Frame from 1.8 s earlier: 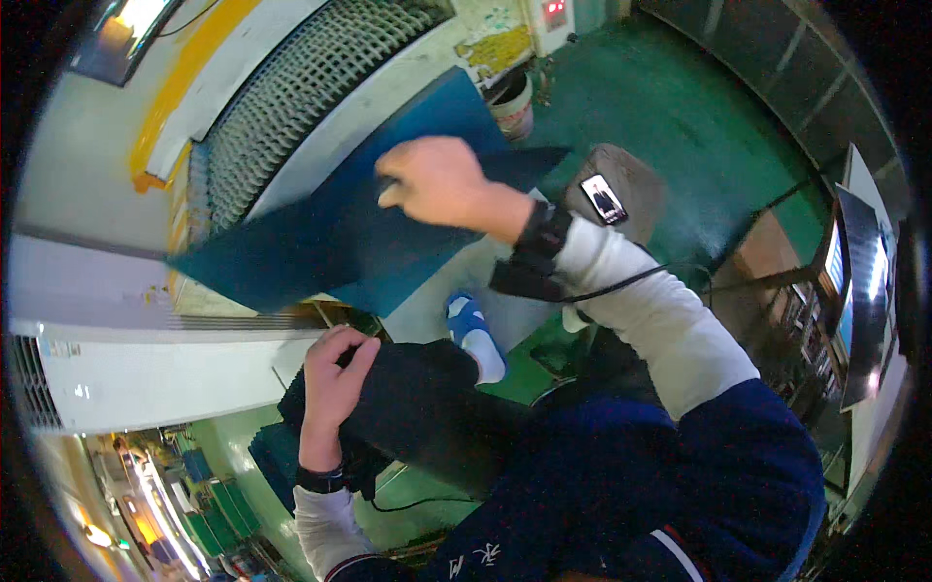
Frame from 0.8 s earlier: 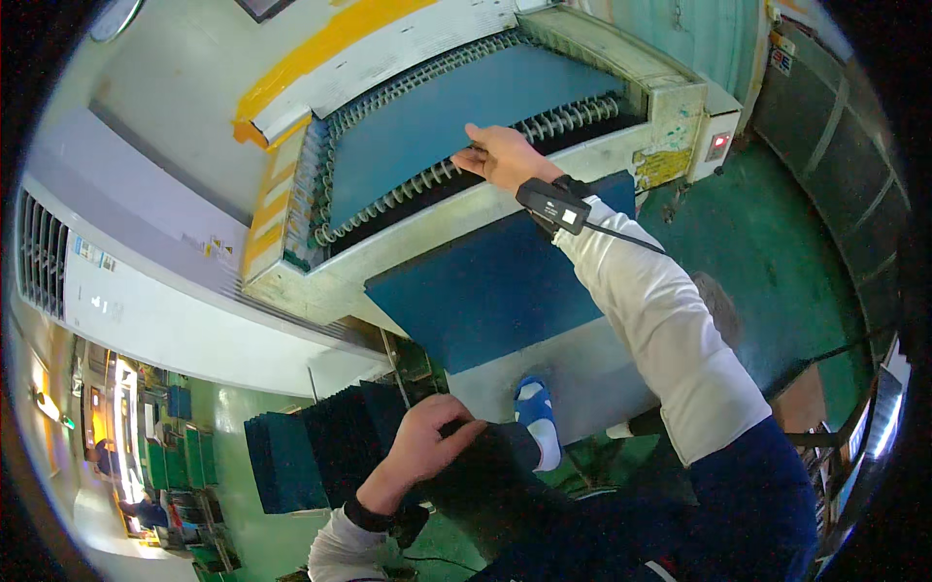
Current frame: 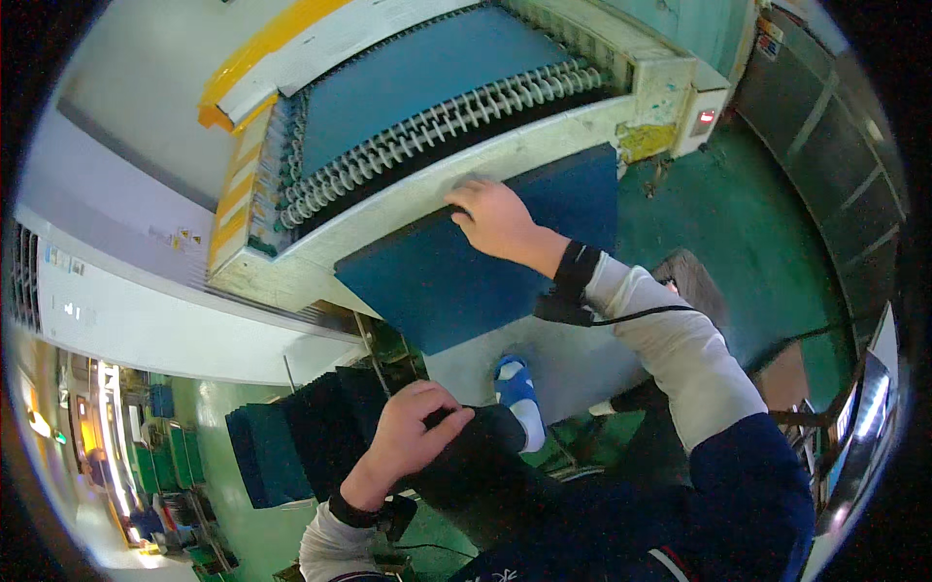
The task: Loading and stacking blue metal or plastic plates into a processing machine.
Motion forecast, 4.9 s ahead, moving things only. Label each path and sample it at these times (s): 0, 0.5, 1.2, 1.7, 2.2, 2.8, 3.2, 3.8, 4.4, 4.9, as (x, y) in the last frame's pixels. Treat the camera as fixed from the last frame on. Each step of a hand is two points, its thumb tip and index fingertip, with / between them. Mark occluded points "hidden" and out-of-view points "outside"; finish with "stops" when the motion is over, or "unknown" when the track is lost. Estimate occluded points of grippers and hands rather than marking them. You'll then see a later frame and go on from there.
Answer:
left hand: (468, 416)/(455, 413) (460, 415)/(455, 410) (456, 411)/(452, 408) (458, 411)/(452, 408) (455, 410)/(451, 407) (333, 335)/(320, 329) (327, 343)/(331, 337) (336, 357)/(329, 340) (342, 372)/(339, 358) (347, 396)/(364, 386)
right hand: (456, 216)/(450, 198) (473, 242)/(463, 213) (478, 255)/(465, 226) (481, 260)/(474, 242) (476, 281)/(476, 278) (478, 287)/(481, 283) (451, 302)/(484, 294) (445, 305)/(483, 295) (454, 315)/(481, 295) (484, 306)/(484, 304)

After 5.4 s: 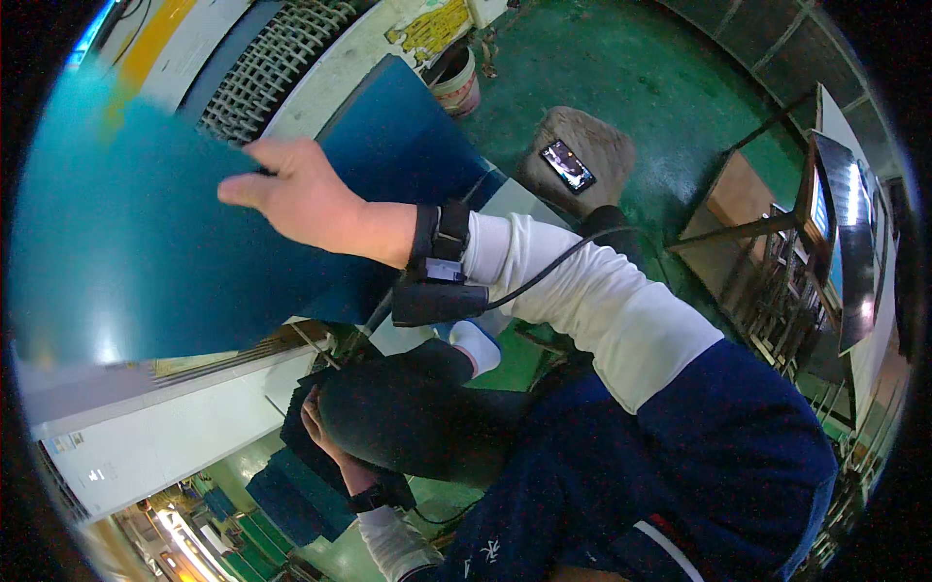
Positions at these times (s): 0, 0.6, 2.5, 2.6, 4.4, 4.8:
thin blue plate: (226, 55) (242, 182) (221, 79) stops
thin blue plate: (382, 311) (382, 311) (241, 133) (242, 131) (263, 94) (263, 94)
thin blue plate: (393, 153) (393, 153) (393, 153) (393, 153) (398, 217) (393, 208)
left hand: (307, 405)/(318, 390) (309, 402)/(317, 388) (289, 401)/(293, 390) (289, 409)/(291, 399) (258, 367)/(270, 359) (253, 357)/(270, 344)
right hand: (228, 196)/(233, 194) (284, 202)/(287, 204) (236, 174)/(248, 181) (230, 180)/(242, 193) (347, 270)/(345, 265) (338, 259)/(337, 259)

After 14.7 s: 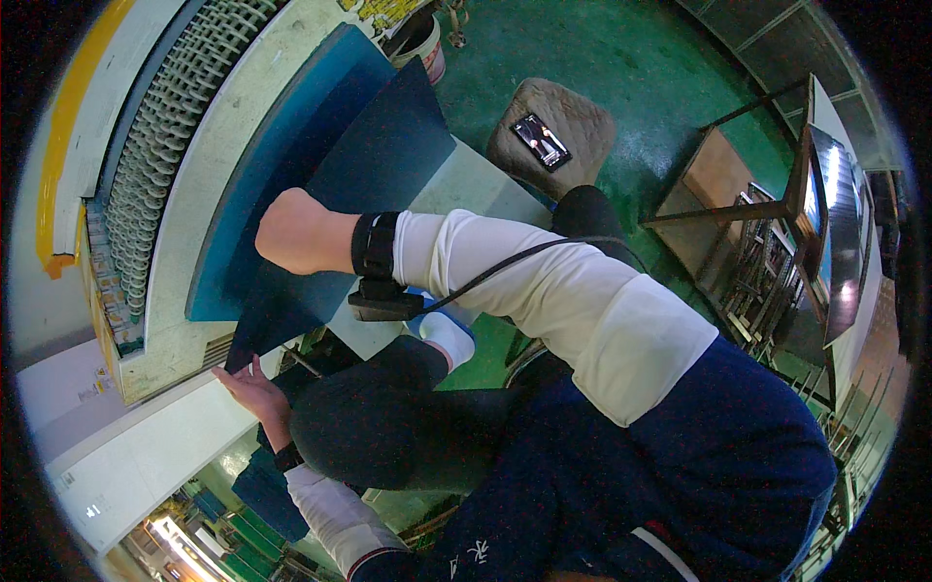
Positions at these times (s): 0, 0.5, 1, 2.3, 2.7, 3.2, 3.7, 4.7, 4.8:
left hand: (212, 369)/(228, 353) (213, 369)/(228, 352) (212, 370)/(228, 354) (213, 368)/(230, 353) (213, 369)/(229, 352) (213, 367)/(227, 352) (213, 368)/(227, 354) (327, 423)/(316, 397) (332, 419)/(322, 396)
right hand: (293, 247)/(292, 245) (292, 246)/(292, 245) (292, 247)/(292, 244) (291, 246)/(292, 245) (292, 246)/(292, 245) (293, 246)/(294, 244) (293, 247)/(293, 244) (306, 257)/(306, 255) (309, 257)/(309, 255)

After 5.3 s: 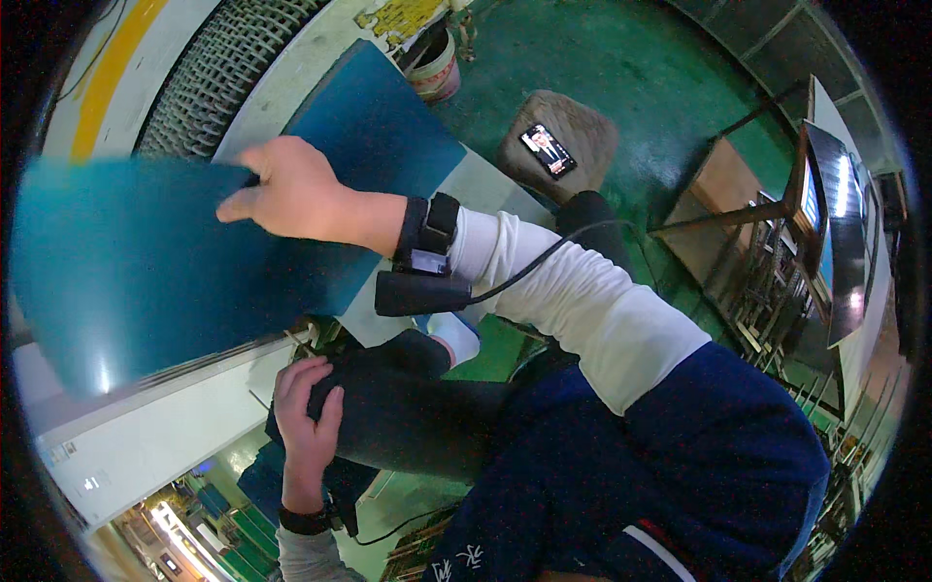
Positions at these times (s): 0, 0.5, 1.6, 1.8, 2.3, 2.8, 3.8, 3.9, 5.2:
thin blue plate: (197, 262) (185, 199) (158, 128) stops
thin blue plate: (364, 153) (364, 153) (364, 153) (364, 153) (364, 153) (327, 175) (315, 199) (313, 202) (340, 222)
right hand: (229, 213)/(239, 196) (244, 174)/(243, 167) (203, 189)/(211, 198) (247, 194)/(243, 192) (284, 200)/(259, 186) (277, 208)/(267, 198) (281, 217)/(271, 210) (282, 216)/(272, 209) (306, 239)/(303, 235)

